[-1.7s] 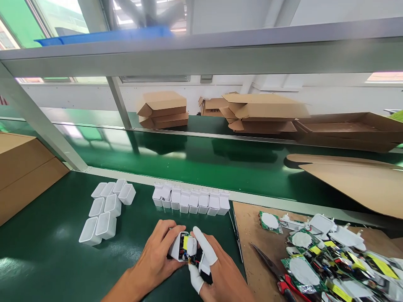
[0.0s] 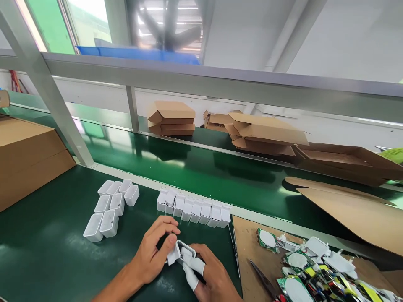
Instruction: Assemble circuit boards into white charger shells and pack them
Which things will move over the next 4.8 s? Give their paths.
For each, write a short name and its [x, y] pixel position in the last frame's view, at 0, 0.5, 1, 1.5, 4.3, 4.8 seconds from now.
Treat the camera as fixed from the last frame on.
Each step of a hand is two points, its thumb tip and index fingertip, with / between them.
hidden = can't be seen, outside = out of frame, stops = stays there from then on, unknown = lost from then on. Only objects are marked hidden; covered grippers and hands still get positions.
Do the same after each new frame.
white charger shell: [184, 253] [184, 259] [193, 260] [193, 253] [156, 199] [156, 199]
white charger shell: [132, 195] [132, 195] [132, 195] [132, 195] [175, 238] [170, 244]
left hand: [172, 234]/[180, 235] [175, 268]/[180, 226] [197, 293]/[193, 236] [191, 262]/[184, 228] [181, 264]/[180, 230] [173, 266]/[173, 226]
right hand: [194, 267]/[179, 256] [189, 263]/[183, 245] [202, 254]/[193, 253] [191, 264]/[193, 254] unknown

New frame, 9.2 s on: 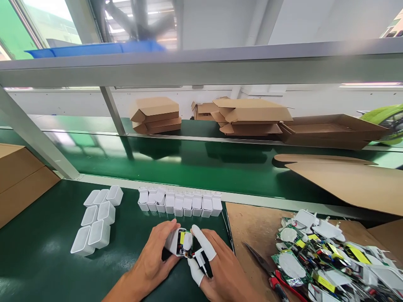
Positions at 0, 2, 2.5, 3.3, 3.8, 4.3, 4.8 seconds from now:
white charger shell: [175, 241] hidden hidden [177, 244] [178, 249] [179, 242] [186, 238]

